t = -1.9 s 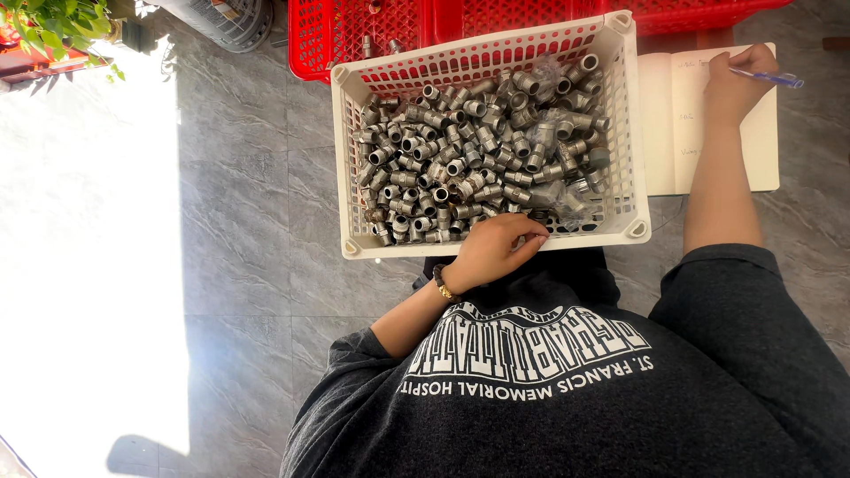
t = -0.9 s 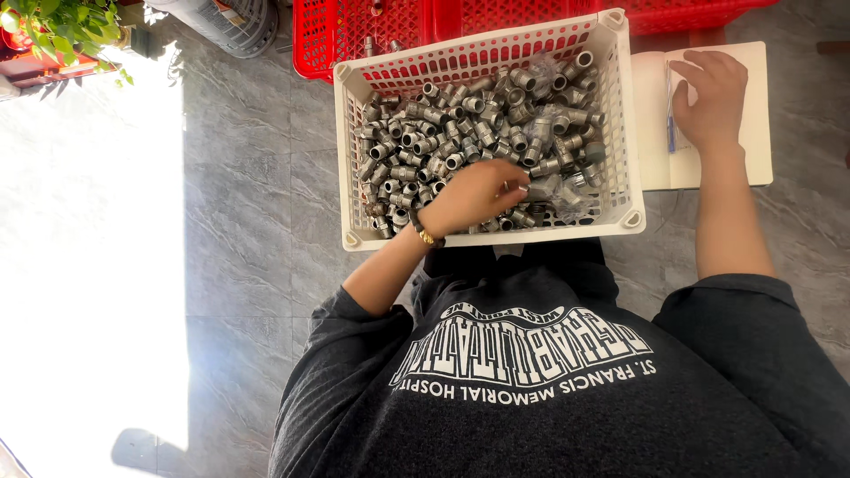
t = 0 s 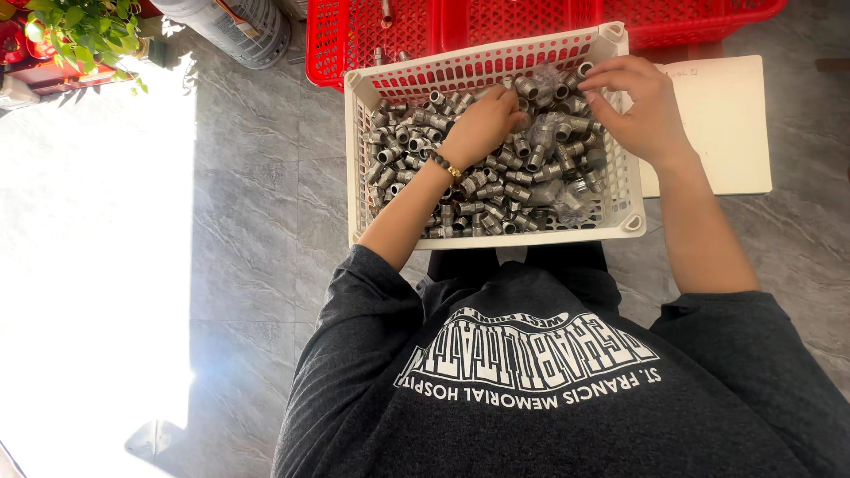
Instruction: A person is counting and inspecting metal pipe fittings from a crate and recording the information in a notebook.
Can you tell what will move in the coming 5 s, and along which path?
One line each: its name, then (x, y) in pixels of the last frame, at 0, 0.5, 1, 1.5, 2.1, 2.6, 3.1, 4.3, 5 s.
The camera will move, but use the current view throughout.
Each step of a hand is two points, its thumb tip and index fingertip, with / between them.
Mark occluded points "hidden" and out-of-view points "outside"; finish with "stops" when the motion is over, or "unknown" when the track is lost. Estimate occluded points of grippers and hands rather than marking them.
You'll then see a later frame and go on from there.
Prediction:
blue and clear pen: (660, 117) (660, 117) (660, 117) (660, 117) (660, 117) (660, 117) (660, 117) (667, 89) (746, 91)
metal elbow pipe fitting: (515, 96) (512, 107) (510, 118) (519, 126) (507, 116) (506, 115) (512, 121) hidden (711, 7)
left hand: (522, 114)/(512, 116) (505, 120)/(503, 107) (509, 134)/(507, 103) (504, 132)/(504, 106) (505, 132)/(502, 103) (502, 130)/(499, 102) (502, 123)/(499, 127) unknown
right hand: (590, 96)/(581, 89) (515, 133)/(514, 99) (514, 131)/(514, 96) (508, 137)/(512, 108) (511, 131)/(518, 98) (515, 134)/(517, 102) (521, 122)/(524, 121) (654, 107)/(678, 99) (739, 100)/(747, 69)

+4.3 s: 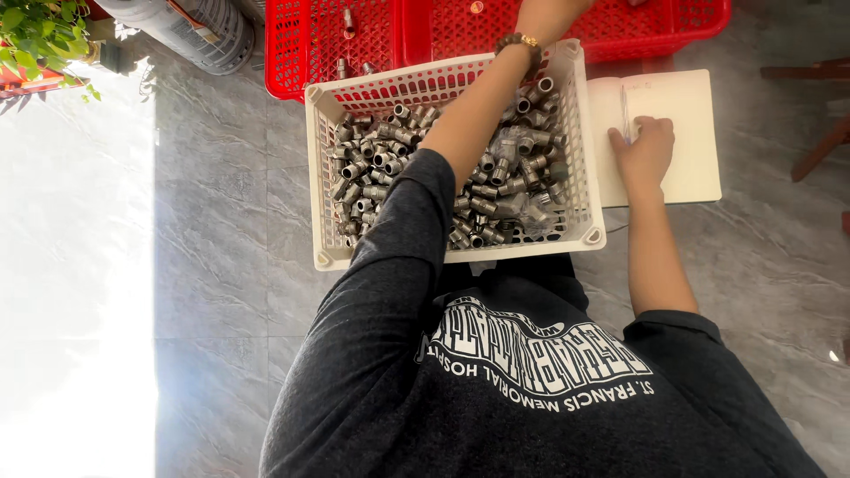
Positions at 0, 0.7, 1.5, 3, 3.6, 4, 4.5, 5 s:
blue and clear pen: (626, 114) (700, 127) (711, 181) (649, 184) (604, 208) stops
metal fitting with white-taped threads: (439, 207) (439, 207) (439, 207) (439, 207) (444, 211) (447, 202) (490, 124) (485, 128)
right hand: (615, 128)/(637, 120) (693, 127)/(699, 98) (681, 138)/(696, 150) (640, 143)/(646, 142) (634, 143)/(619, 133) (592, 125)/(583, 121) (483, 151)/(483, 112) (486, 144)/(489, 117)

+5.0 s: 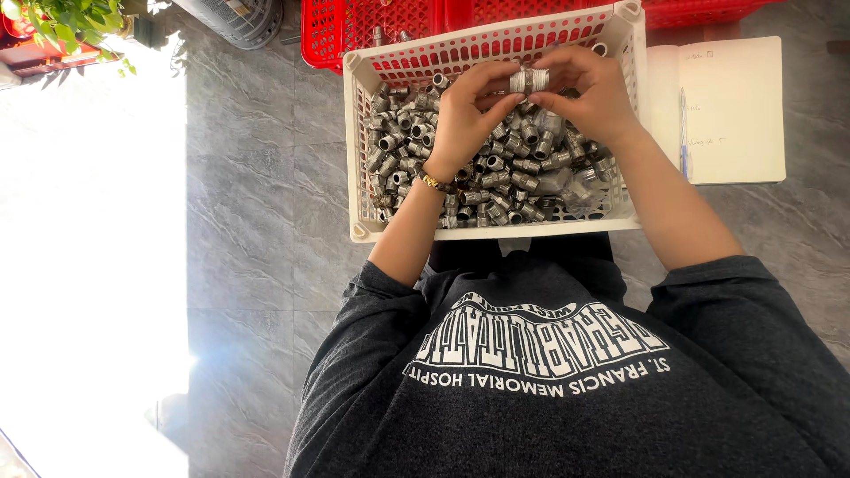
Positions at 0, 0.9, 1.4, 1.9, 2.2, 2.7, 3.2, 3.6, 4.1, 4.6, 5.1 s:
blue and clear pen: (683, 134) (683, 134) (683, 134) (683, 134) (683, 134) (683, 134) (683, 134) (691, 116) (728, 99) (828, 64) (765, 63)
metal fitting with white-taped threads: (529, 81) (523, 87) (527, 96) (531, 89) (532, 93) (532, 89) (473, 72) (427, 60) (373, 45) stops
left hand: (520, 98)/(517, 68) (518, 103)/(520, 73) (527, 108)/(529, 81) (520, 108)/(518, 76) (520, 107)/(520, 91) (518, 105)/(518, 74) outside outside (579, 238)/(590, 225) stops
right hand: (530, 96)/(535, 66) (524, 110)/(532, 79) (531, 102)/(529, 80) (535, 103)/(539, 77) (541, 96)/(544, 84) (536, 102)/(539, 72) (694, 85)/(696, 80) (680, 129)/(687, 127) (730, 121)/(714, 91) (847, 41)/(814, 55) (723, 41)/(739, 56)

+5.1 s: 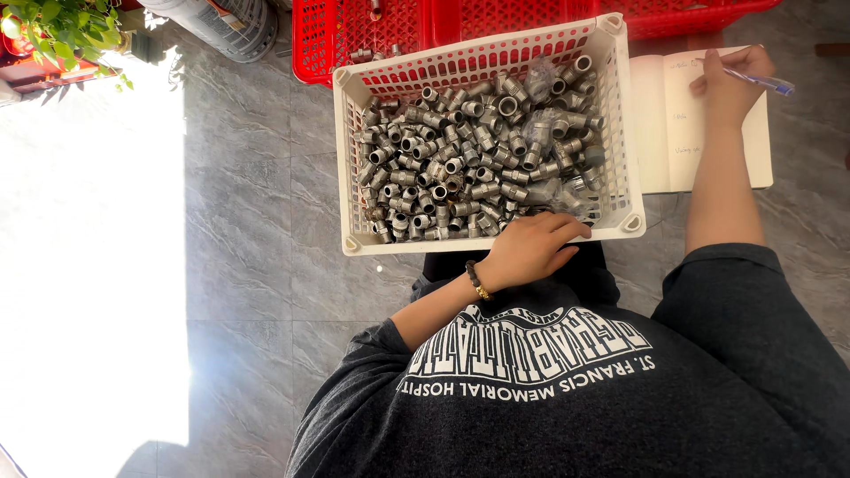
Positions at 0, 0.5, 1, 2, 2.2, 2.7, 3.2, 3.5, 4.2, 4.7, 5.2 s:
blue and clear pen: (749, 77) (751, 76) (752, 82) (676, 121) stops
straight metal pipe fitting: hidden hidden hidden hidden (523, 154) (529, 115) (519, 105) (518, 102) (516, 118) (514, 104) (517, 118)
left hand: (575, 247)/(585, 234) (576, 247)/(585, 235) (575, 247)/(585, 236) (532, 165)/(531, 135) (530, 170)/(528, 142) (531, 124)/(534, 102) (512, 118)/(513, 90) (507, 120)/(510, 92) (518, 130)/(522, 103) (506, 122)/(511, 96) (515, 128)/(524, 110)
right hand: (712, 49)/(729, 64) (714, 52)/(726, 70) (714, 46)/(726, 61) (692, 57)/(676, 51) (666, 59)/(652, 61) (577, 74)/(571, 59) (521, 117)/(522, 92) (520, 113)/(523, 93) (506, 132)/(512, 105) (519, 121)/(527, 92) (516, 122)/(514, 102)

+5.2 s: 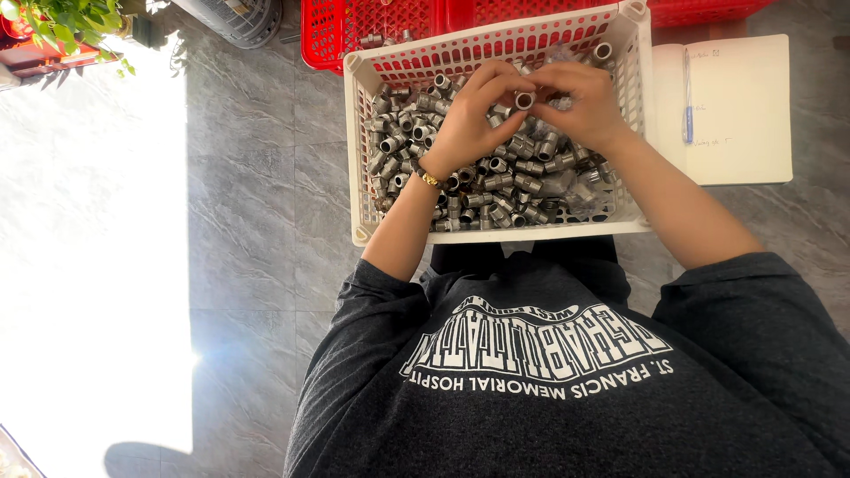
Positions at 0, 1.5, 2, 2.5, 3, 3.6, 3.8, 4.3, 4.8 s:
blue and clear pen: (688, 97) (688, 97) (688, 97) (688, 97) (687, 92) (799, 51) outside (789, 59) (777, 70)
straight metal pipe fitting: (525, 98) (507, 60) (466, 29) outside stops
left hand: (523, 108)/(533, 89) (498, 76)/(495, 51) outside outside (540, 227)/(541, 218) (541, 226)/(539, 219) (540, 225)/(537, 220) stops
right hand: (523, 103)/(522, 81) (524, 92)/(528, 57) (522, 99)/(520, 96) (546, 84)/(545, 81) (669, 117)/(697, 109) outside (841, 55)/(820, 86) (772, 42)/(787, 50) (737, 37)/(753, 53)

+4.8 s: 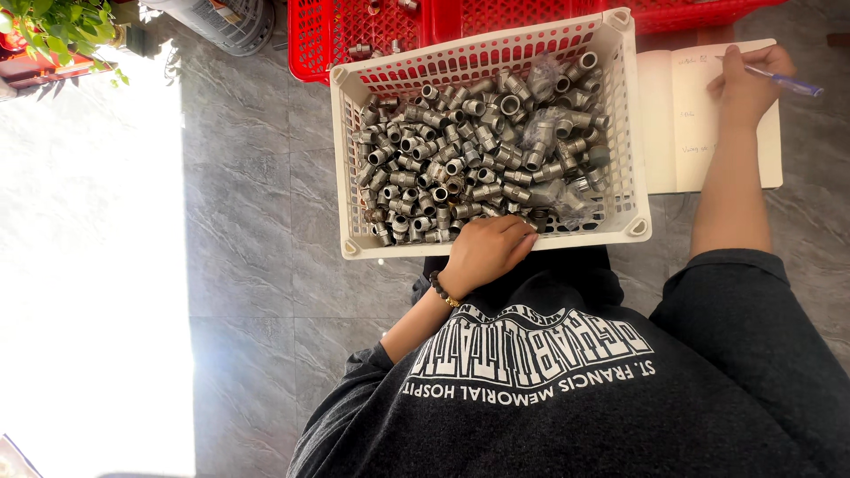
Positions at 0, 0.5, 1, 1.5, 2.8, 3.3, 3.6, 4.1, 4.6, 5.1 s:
blue and clear pen: (773, 77) (767, 78) (758, 88) (674, 113) (684, 123) stops
straight metal pipe fitting: hidden hidden hidden hidden (520, 109) (516, 116) (516, 122) (514, 120) (521, 134) (521, 119)
left hand: (534, 237)/(527, 234) (534, 239)/(527, 237) (534, 238)/(528, 237) (535, 242)/(528, 242) (511, 121)/(519, 97) (507, 128)/(514, 101) (505, 130)/(518, 104) (512, 133)/(512, 105) (528, 145)/(527, 120) (510, 136)/(508, 107)
right hand: (733, 43)/(748, 59) (725, 46)/(736, 65) (725, 44)/(735, 63) (689, 97)/(662, 83) (537, 139)/(543, 76) (522, 130)/(524, 100) (509, 138)/(516, 113) (518, 136)/(527, 108) (519, 147)/(505, 123) (526, 133)/(531, 105)

